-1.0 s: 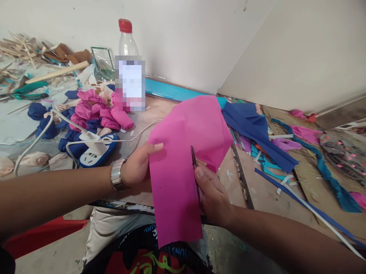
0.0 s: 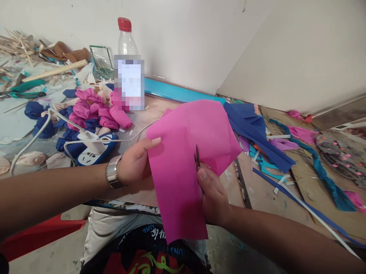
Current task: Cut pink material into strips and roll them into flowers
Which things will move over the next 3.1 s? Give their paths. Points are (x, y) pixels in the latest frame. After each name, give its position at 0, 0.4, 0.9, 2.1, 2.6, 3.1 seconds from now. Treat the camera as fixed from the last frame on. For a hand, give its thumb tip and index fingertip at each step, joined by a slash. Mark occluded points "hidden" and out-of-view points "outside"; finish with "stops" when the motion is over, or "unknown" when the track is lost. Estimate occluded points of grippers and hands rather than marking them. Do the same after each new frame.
metal scissors: (198, 164) (199, 164) (196, 166) (198, 167) (199, 165) (195, 171)
left hand: (163, 138)/(181, 135) (164, 133)/(181, 129) (163, 134)/(182, 131) (168, 140)/(184, 137) (169, 144)/(184, 144) (163, 133)/(181, 137)
right hand: (198, 164)/(184, 173) (199, 164)/(184, 172) (194, 168)/(180, 172) (198, 169)/(176, 165) (196, 166)/(180, 174) (196, 171)/(172, 174)

